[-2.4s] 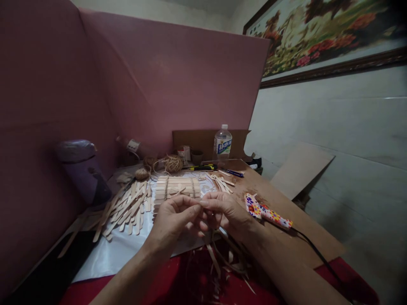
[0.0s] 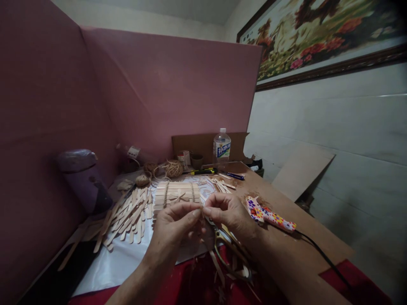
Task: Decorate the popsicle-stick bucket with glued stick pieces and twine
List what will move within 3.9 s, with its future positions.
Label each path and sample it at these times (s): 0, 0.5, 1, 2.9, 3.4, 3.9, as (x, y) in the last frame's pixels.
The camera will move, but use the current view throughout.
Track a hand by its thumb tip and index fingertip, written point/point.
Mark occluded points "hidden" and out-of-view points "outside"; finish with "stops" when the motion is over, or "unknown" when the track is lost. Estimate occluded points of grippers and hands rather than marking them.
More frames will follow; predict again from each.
floral hot glue gun: (266, 216) (266, 216) (266, 216) (264, 213) (226, 217) (204, 205)
small cut stick piece: (203, 210) (203, 212) (200, 209) (156, 203) (163, 208) (165, 207)
left hand: (204, 210)/(203, 210) (206, 211)/(203, 219) (204, 208)/(201, 212) (154, 204)/(156, 209) (161, 208)/(163, 214) (163, 207)/(164, 213)
right hand: (201, 208)/(207, 213) (202, 215)/(208, 217) (200, 209)/(204, 214) (277, 220)/(261, 203) (223, 247)/(229, 255) (203, 221)/(225, 232)

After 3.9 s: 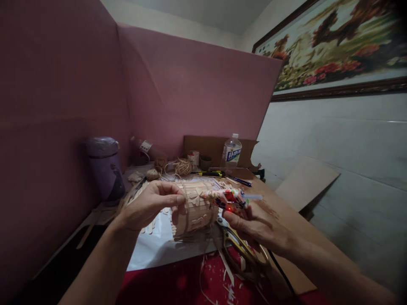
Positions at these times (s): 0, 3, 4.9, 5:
floral hot glue gun: (228, 201) hidden (257, 213) (256, 215)

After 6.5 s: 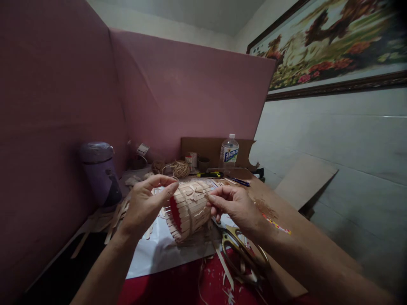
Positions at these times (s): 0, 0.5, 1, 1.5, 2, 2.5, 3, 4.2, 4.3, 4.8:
small cut stick piece: (205, 195) (205, 194) (203, 199) (201, 198) (205, 196) (210, 201) (210, 203) (204, 201) stops
left hand: (179, 184)/(178, 185) (192, 195)/(200, 191) (201, 199)/(204, 200) (196, 195)/(198, 198) (198, 209)/(211, 203) (203, 207)/(213, 205) (208, 206)/(211, 209) (205, 200)/(204, 208) (205, 200)/(203, 208) (206, 202)/(205, 205)
right hand: (206, 194)/(208, 202) (205, 195)/(209, 202) (205, 199)/(203, 205) (204, 197)/(201, 205) (206, 198)/(200, 202) (208, 202)/(209, 210) (210, 205)/(211, 212) (204, 203)/(204, 208) stops

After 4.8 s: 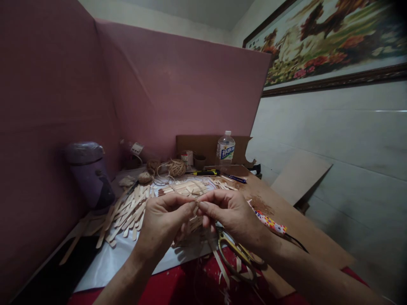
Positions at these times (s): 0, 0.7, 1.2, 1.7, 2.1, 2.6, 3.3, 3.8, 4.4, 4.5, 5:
small cut stick piece: (196, 202) (193, 198) (197, 197) (202, 198) (203, 198) (204, 200) (204, 199) (207, 194) (198, 190) stops
left hand: (199, 202)/(198, 206) (196, 199)/(199, 200) (197, 199)/(199, 194) (203, 206)/(207, 202) (203, 205)/(206, 202) (203, 206)/(208, 207) (203, 207)/(209, 208) (191, 199)/(198, 194) (191, 199)/(194, 187) (192, 200)/(194, 188) (195, 202)/(196, 190)
right hand: (196, 204)/(195, 209) (194, 196)/(196, 205) (200, 198)/(202, 205) (203, 198)/(205, 207) (204, 198)/(205, 206) (204, 201)/(206, 210) (205, 200)/(207, 208) (209, 196)/(215, 204) (199, 190)/(201, 197) (199, 191)/(201, 197) (202, 192)/(203, 202)

